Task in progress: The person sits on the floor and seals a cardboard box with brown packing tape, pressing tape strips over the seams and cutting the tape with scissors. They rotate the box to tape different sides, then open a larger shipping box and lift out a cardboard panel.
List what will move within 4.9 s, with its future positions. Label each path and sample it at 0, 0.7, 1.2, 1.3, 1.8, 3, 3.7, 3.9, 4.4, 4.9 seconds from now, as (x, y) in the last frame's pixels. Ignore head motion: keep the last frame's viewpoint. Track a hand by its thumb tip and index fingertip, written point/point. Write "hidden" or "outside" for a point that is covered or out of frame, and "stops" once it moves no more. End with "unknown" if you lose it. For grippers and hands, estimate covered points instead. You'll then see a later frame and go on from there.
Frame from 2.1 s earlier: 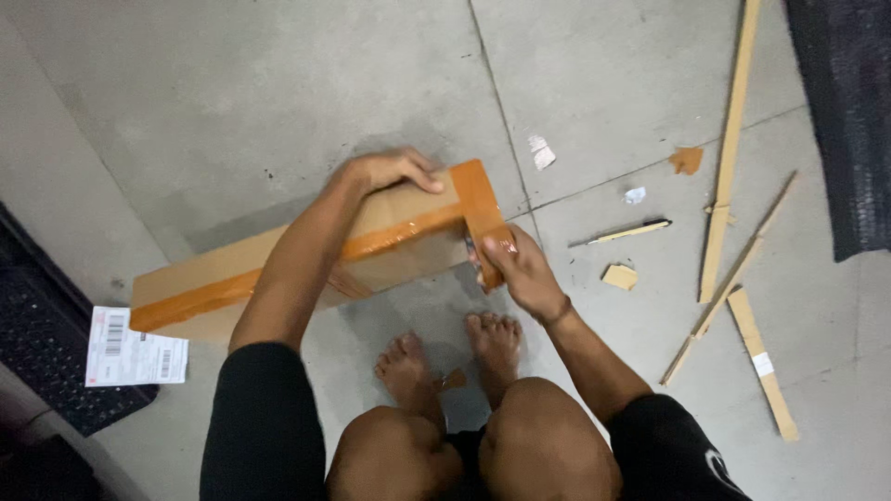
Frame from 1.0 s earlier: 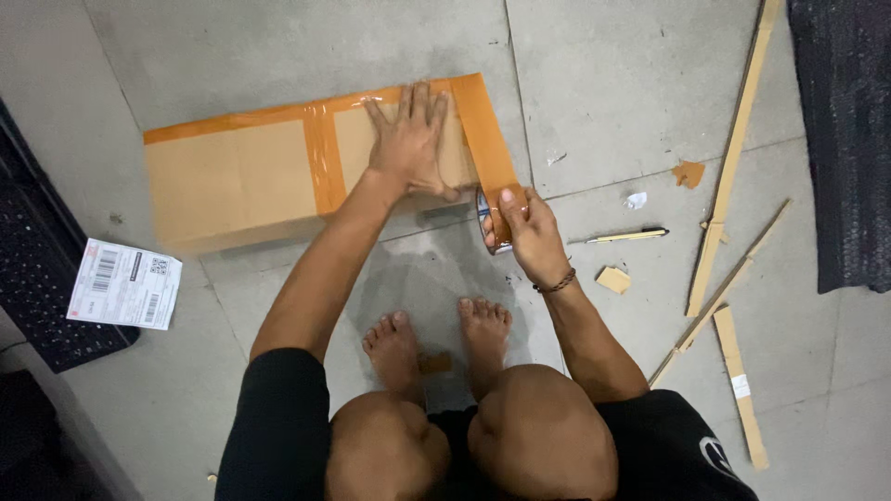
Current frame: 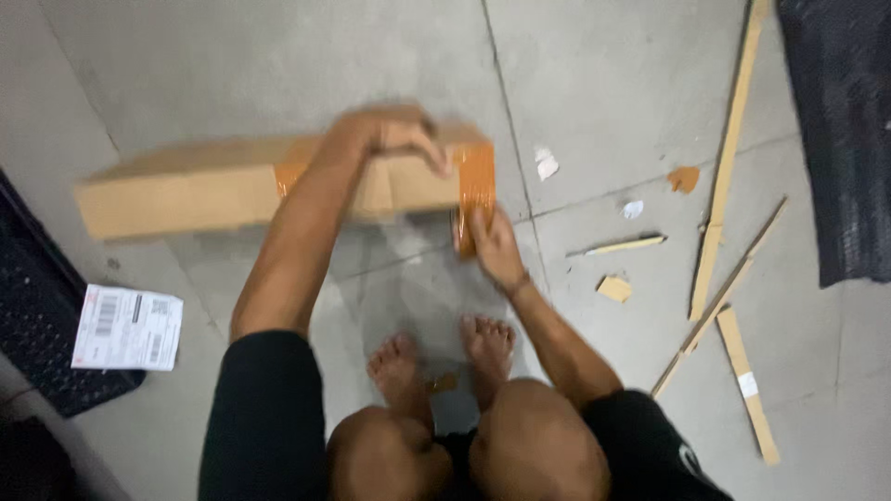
long taped cardboard box: (290, 184) (348, 270) (338, 244) (339, 245) (337, 242) (335, 235) (307, 227) stops
brown packing tape roll: (473, 231) (477, 201) (502, 270) (502, 279) (492, 276) (484, 269) (461, 290) stops
pale yellow utility knife: (624, 245) (624, 245) (624, 245) (624, 245) (624, 245) (624, 245) (624, 245) (624, 245) (570, 271) (513, 239)
left hand: (441, 180)/(434, 148) (458, 289)/(447, 198) (450, 275)/(443, 173) (447, 276)/(443, 174) (445, 278)/(444, 173) (498, 281)/(474, 251) (465, 256)/(480, 259) (458, 240)/(484, 258) (446, 240)/(478, 253) (455, 256)/(472, 253)
right hand: (477, 212)/(466, 208) (468, 172)/(462, 181) (500, 251)/(499, 256) (502, 261)/(499, 266) (493, 257)/(490, 260) (468, 246)/(464, 192) (457, 252)/(438, 230) (491, 231)/(479, 220) (565, 266)/(559, 247) (511, 235)/(508, 223)

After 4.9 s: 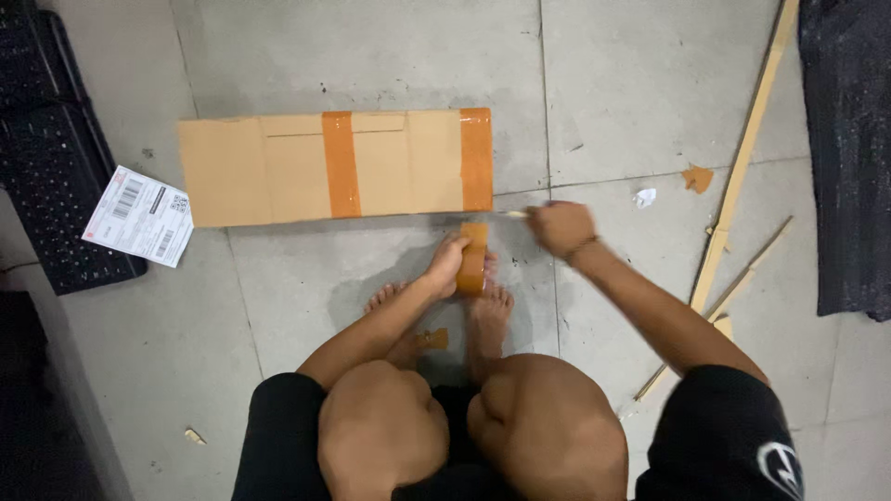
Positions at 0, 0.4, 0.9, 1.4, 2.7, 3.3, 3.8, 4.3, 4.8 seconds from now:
long taped cardboard box: (338, 166) (338, 164) (346, 149) (342, 146) (342, 146) (349, 154) (342, 131) (328, 113) (377, 181)
brown packing tape roll: (471, 269) (456, 291) (426, 224) (432, 200) (427, 161) (424, 150) (444, 210) (435, 173) (475, 210)
pale yellow utility knife: (530, 213) (598, 200) stops
left hand: (469, 234)/(485, 237) (462, 256)/(469, 254) (424, 190)/(434, 185) (417, 163)/(428, 155) (443, 168)/(417, 138) (398, 203)/(382, 108) (379, 174)/(375, 82) (361, 133)/(372, 78) (410, 152)/(419, 159)
right hand: (526, 221)/(525, 210) (470, 215)/(486, 143) (482, 163)/(503, 115) (433, 163)/(438, 142) (398, 64)/(402, 77) (418, 151)/(419, 155) (442, 182)/(433, 192) (436, 161)/(428, 162) (470, 195)/(466, 190)

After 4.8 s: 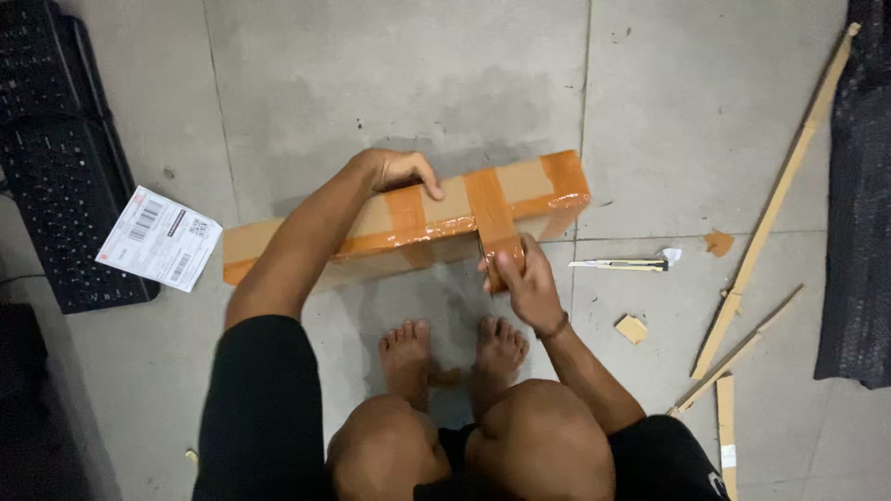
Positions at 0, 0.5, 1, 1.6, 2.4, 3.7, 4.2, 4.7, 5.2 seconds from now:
long taped cardboard box: (405, 223) (398, 180) (397, 161) (390, 145) (419, 223) (407, 190) stops
brown packing tape roll: (503, 263) (474, 130) (501, 225) (491, 228) (521, 269) (507, 257) (500, 256) (497, 259) (498, 284)
left hand: (439, 193)/(444, 195) (459, 231)/(446, 131) (450, 200)/(439, 102) (448, 178)/(435, 114) (487, 200)/(512, 177) (471, 237)/(454, 146) (473, 233)/(479, 140) (499, 257)/(491, 241) (505, 258)/(495, 239)
right hand: (500, 250)/(495, 240) (485, 95)/(476, 109) (514, 198)/(506, 208) (502, 207)/(492, 214) (523, 245)/(515, 240) (504, 229)/(500, 235) (503, 237)/(498, 244) (513, 234)/(496, 230) (481, 241)/(480, 210)

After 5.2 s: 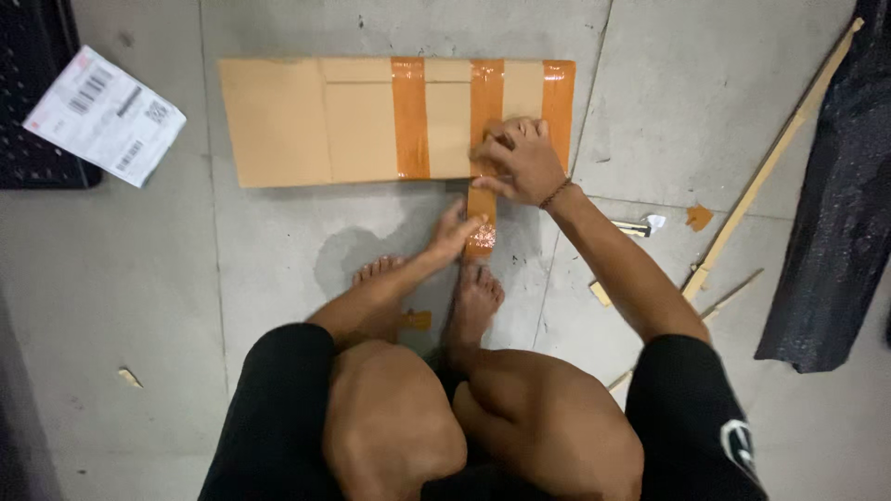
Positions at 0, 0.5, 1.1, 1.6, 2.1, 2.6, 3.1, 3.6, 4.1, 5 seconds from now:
brown packing tape roll: (479, 238) (474, 223) (473, 223) (477, 222) (452, 255) (478, 213) (652, 186) hidden hidden (665, 181)
pale yellow utility knife: (622, 227) (622, 227) (532, 198) (514, 184) (650, 222) stops
left hand: (490, 212)/(482, 193) (484, 175)/(498, 194) (470, 191)/(481, 184) (474, 195)/(489, 191) (468, 235)/(473, 233) (484, 210)/(490, 188) outside (464, 5)/outside (462, 22)/outside outside
right hand: (472, 187)/(475, 153) (534, 204)/(542, 182) (554, 214)/(538, 191) (525, 188)/(511, 183) (468, 184)/(460, 167) (494, 214)/(502, 204) (617, 175)/(621, 163) outside outside (658, 125)/(661, 100)

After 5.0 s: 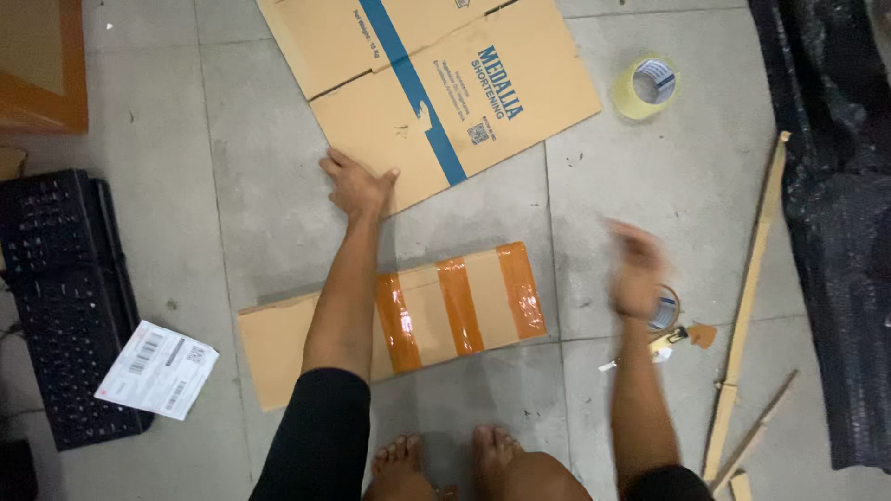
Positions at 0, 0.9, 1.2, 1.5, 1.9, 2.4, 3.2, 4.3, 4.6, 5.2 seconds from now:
pale yellow utility knife: (649, 349) (582, 384) (586, 346) (486, 240) (388, 129) (361, 115) (377, 149) (427, 235) (390, 157) (364, 114)
flattened Medalia printed carton: (425, 70) (423, 101) (422, 95) stops
left hand: (398, 168)/(323, 146) (372, 195)/(330, 186) (372, 191)/(331, 185) (395, 204)/(353, 137) (406, 200)/(362, 128) (410, 205)/(364, 131) (406, 204)/(366, 129) (413, 195)/(366, 126) (412, 198)/(366, 127) (405, 206)/(367, 133)
right hand: (626, 252)/(620, 233) (593, 397)/(597, 377) (602, 352)/(605, 334) (511, 227)/(494, 225) (396, 135)/(390, 105) (380, 136)/(371, 86) (403, 174)/(391, 120) (460, 259)/(450, 216) (420, 183)/(410, 139) (395, 159)/(381, 96)

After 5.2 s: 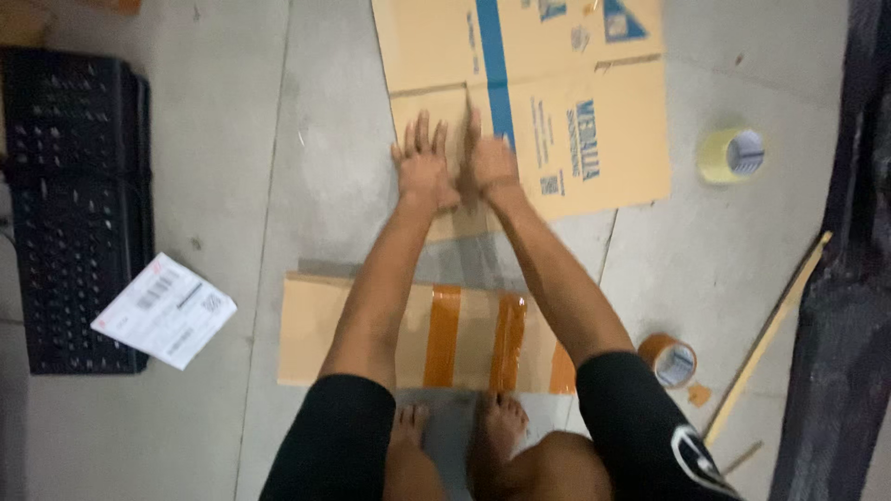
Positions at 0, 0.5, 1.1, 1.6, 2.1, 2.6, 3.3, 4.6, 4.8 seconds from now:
pale yellow utility knife: (471, 110) (494, 240) (514, 159) (522, 183) (529, 123) (552, 113) (571, 213) (634, 218) (597, 197)
flattened Medalia printed carton: (522, 92) (522, 92) (526, 99) (522, 114) (576, 91) (598, 76) (600, 101) (566, 101) (570, 113)
left hand: (457, 203)/(441, 117) (465, 193)/(442, 111) (439, 142)/(413, 137) (407, 159)/(421, 163) (437, 137)/(454, 147) (465, 128)/(478, 144) (472, 129)/(482, 153) (463, 150)/(480, 156) (472, 172)/(482, 167)
right hand: (466, 155)/(475, 86) (494, 269)/(495, 230) (477, 170)/(515, 120) (511, 199)/(517, 170) (541, 165)/(545, 122) (563, 153)/(559, 106) (583, 238)/(570, 197) (576, 250)/(649, 206) (580, 208)/(601, 192)

